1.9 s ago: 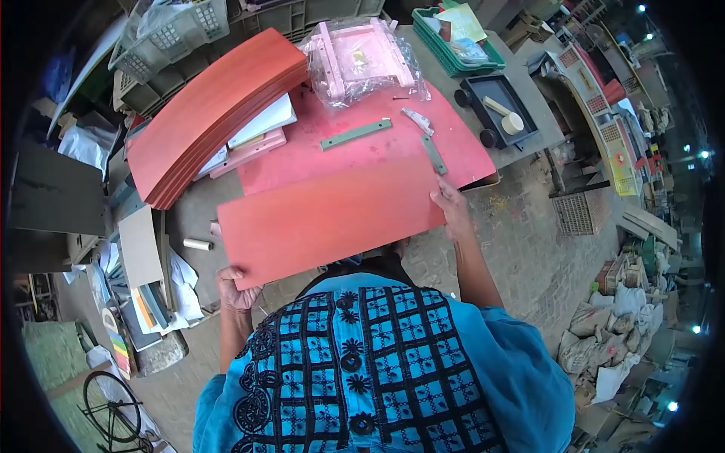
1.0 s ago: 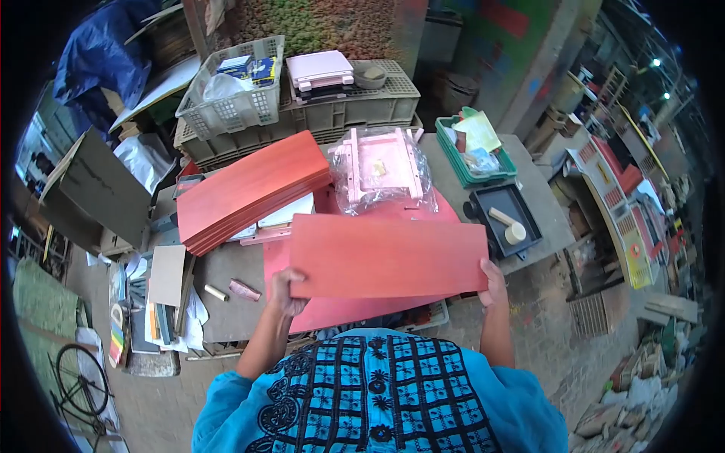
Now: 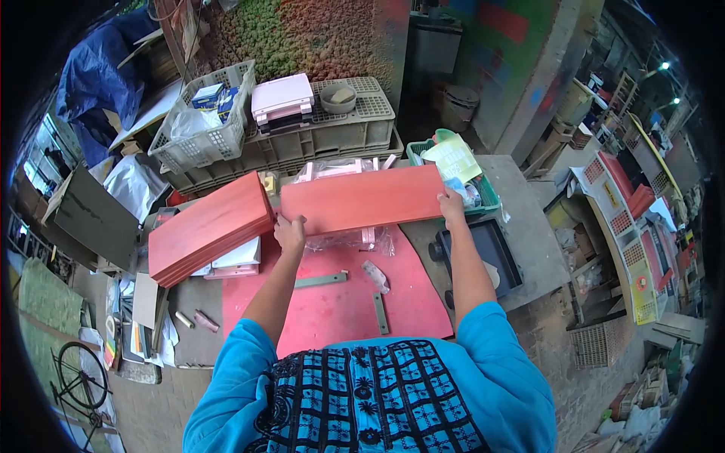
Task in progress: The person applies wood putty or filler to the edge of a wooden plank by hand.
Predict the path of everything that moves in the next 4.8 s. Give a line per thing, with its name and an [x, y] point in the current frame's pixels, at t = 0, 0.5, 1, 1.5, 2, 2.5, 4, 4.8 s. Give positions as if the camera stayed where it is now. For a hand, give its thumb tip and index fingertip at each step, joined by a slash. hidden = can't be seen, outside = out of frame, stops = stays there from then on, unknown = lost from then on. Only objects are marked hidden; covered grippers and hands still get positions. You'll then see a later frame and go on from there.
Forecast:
red wooden plank: [208, 222] [208, 222] [208, 222] [208, 222] [208, 222] [208, 222] [227, 281] [267, 334]
left hand: [300, 218]/[282, 216] [299, 221]/[274, 216] [298, 242]/[280, 230] [305, 207]/[289, 199] [309, 218]/[289, 205] [296, 250]/[287, 228] [158, 310]/[174, 300] [205, 320]/[207, 319]
right hand: [438, 195]/[438, 189] [431, 184]/[434, 172] [434, 191]/[430, 182] [435, 187]/[440, 176] [403, 189]/[417, 173] [406, 210]/[412, 191] [317, 248]/[318, 232] [205, 332]/[200, 312]

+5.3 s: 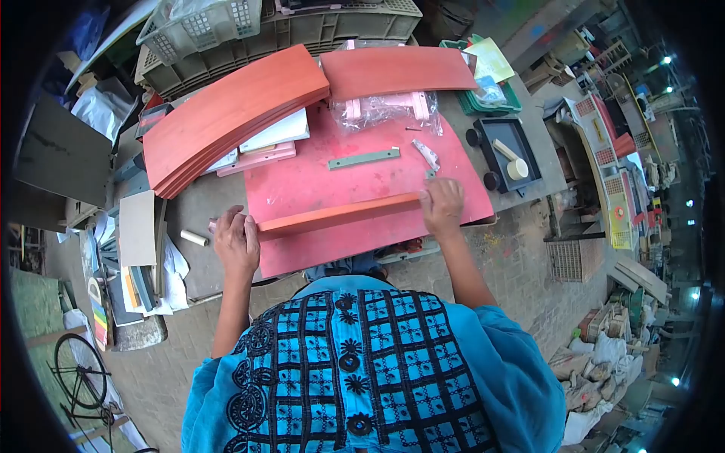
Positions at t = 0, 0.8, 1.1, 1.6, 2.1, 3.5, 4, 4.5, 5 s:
red wooden plank: [340, 214] [366, 183] [408, 162] [420, 178] [436, 185] [442, 196] [437, 201] [429, 205] [415, 219]
folded maroon and white sandpaper: [426, 154] [426, 154] [426, 154] [429, 146] [433, 138] [489, 34] [540, 129] [550, 167] [556, 230]
left hand: [249, 217]/[248, 220] [326, 205]/[326, 185] [406, 212]/[381, 176] [480, 220]/[478, 158] [499, 220]/[503, 163] [491, 234]/[512, 176] [488, 240]/[500, 175] [474, 255]/[496, 182] [449, 290]/[472, 217]
right hand: [418, 190]/[428, 184] [447, 164]/[455, 156] [483, 213]/[497, 167] [474, 124]/[471, 101] [423, 144]/[424, 141] [466, 32]/[475, 25] [528, 130]/[521, 97] [534, 172]/[541, 152] [545, 218]/[549, 193]

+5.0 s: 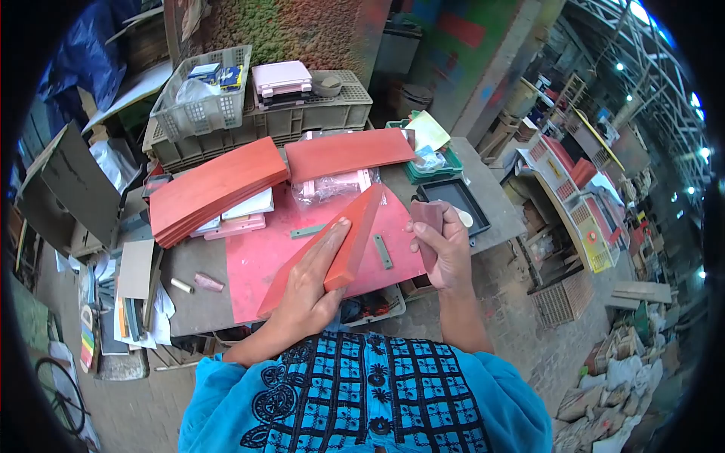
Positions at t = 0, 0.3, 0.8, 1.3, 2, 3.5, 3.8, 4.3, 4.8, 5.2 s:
red wooden plank: [328, 249] [335, 270] [373, 271] [383, 263] [380, 265] [372, 268] [372, 268] [367, 265] [358, 250] [355, 246]
folded maroon and white sandpaper: [427, 230] [403, 250] [445, 257] [443, 267] [437, 268] [434, 270] [432, 270] [442, 239] [454, 225] hidden
left hand: [339, 284]/[343, 226] [359, 299]/[357, 243] [405, 280]/[405, 234] [410, 278]/[415, 229] [406, 285]/[410, 237] [401, 287]/[409, 236] [401, 286]/[409, 237] [399, 276]/[399, 228] [394, 246]/[392, 206] [378, 254]/[379, 207]
right hand: [416, 223]/[420, 206] [397, 252]/[396, 240] [435, 266]/[429, 258] [434, 276]/[429, 273] [425, 281]/[421, 277] [430, 279]/[425, 275] [427, 274]/[420, 269] [432, 241]/[429, 222] [443, 229]/[450, 190] [577, 352]/[597, 349]

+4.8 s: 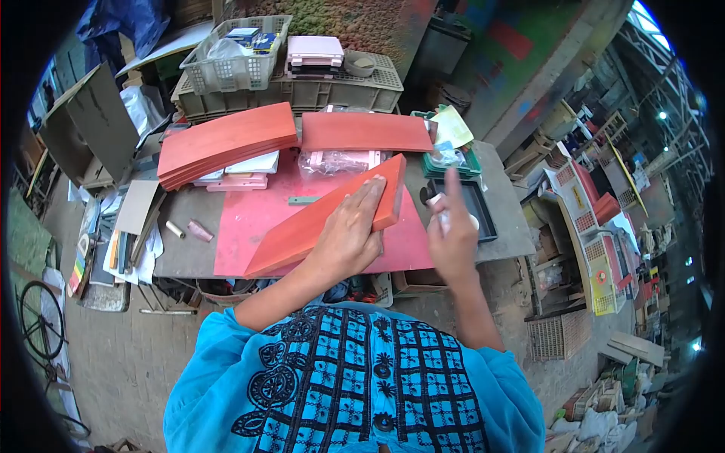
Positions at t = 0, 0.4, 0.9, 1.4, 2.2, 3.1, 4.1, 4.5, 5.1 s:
red wooden plank: [331, 217] [326, 210] [339, 194] [346, 201] [320, 234] [313, 245] [342, 231] [351, 227] [385, 228]
folded maroon and white sandpaper: [439, 211] hidden hidden hidden [386, 218] [385, 219] [385, 198] [417, 201] [416, 230]
left hand: [371, 222]/[377, 178] [350, 224]/[359, 174] [331, 226]/[335, 173] [335, 236]/[342, 182] [341, 268]/[358, 212] [335, 278]/[350, 223] [334, 266]/[325, 225] [335, 263]/[332, 221] [371, 262]/[384, 214]
right hand: [429, 216]/[443, 173] [544, 397]/[569, 402] outside outside [389, 233]/[378, 221] [385, 233]/[377, 219] [378, 205]/[379, 187] [415, 203]/[407, 202] [410, 244]/[419, 241]

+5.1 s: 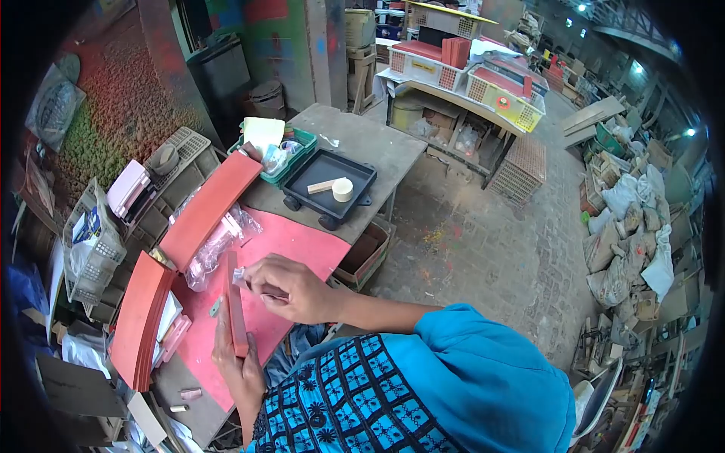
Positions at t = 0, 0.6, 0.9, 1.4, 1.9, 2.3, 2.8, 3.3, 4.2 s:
red wooden plank: [234, 306] [215, 338] [215, 342] [212, 348] [212, 358] [213, 359] [213, 359] [214, 355] [218, 347]
folded maroon and white sandpaper: [254, 283] [249, 286] [243, 296] [241, 320] [235, 309] [225, 268] [226, 266] [225, 272] [232, 273]
left hand: [251, 338]/[224, 297] [251, 345]/[219, 300] [250, 346]/[218, 302] [249, 352]/[215, 310] [249, 365]/[214, 324] [251, 369]/[215, 332] [246, 378]/[215, 337] [244, 379]/[215, 342] [254, 354]/[222, 312]
right hand: [264, 295]/[262, 290] [256, 296]/[239, 290] [255, 305]/[234, 304] [257, 322]/[232, 332] [247, 316]/[228, 324] [239, 278]/[216, 279] [239, 273]/[216, 273] [238, 281]/[218, 281] [253, 281]/[224, 285]

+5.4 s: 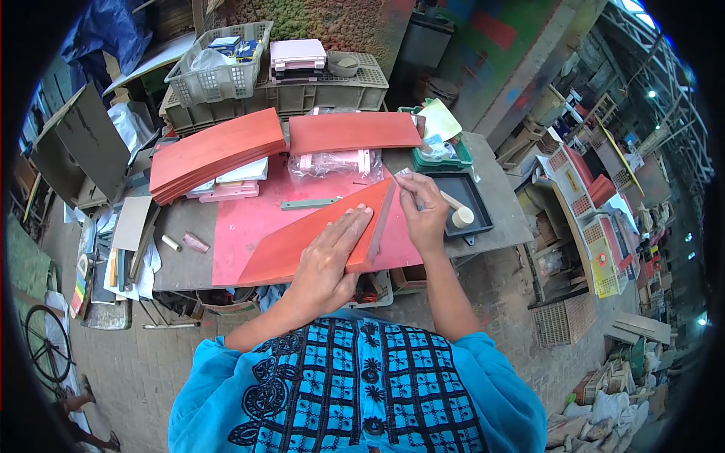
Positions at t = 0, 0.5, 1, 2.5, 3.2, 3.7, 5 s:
red wooden plank: [323, 233] [322, 235] [323, 233] [323, 223] [293, 217] [300, 216] [358, 210]
folded maroon and white sandpaper: [407, 181] [402, 183] [395, 205] [402, 223] [354, 203] [362, 218] [414, 168]
left hand: [347, 270]/[367, 211] [349, 267]/[365, 213] [354, 259]/[369, 204] [352, 234]/[365, 184] [317, 241]/[334, 188] [324, 236]/[338, 189] [392, 220]/[400, 179]
right hand: [403, 193]/[399, 179] [398, 195]/[393, 182] [394, 223]/[384, 210] [400, 242]/[389, 230] [359, 218]/[344, 200] [366, 225]/[362, 170] [423, 184]/[410, 170]

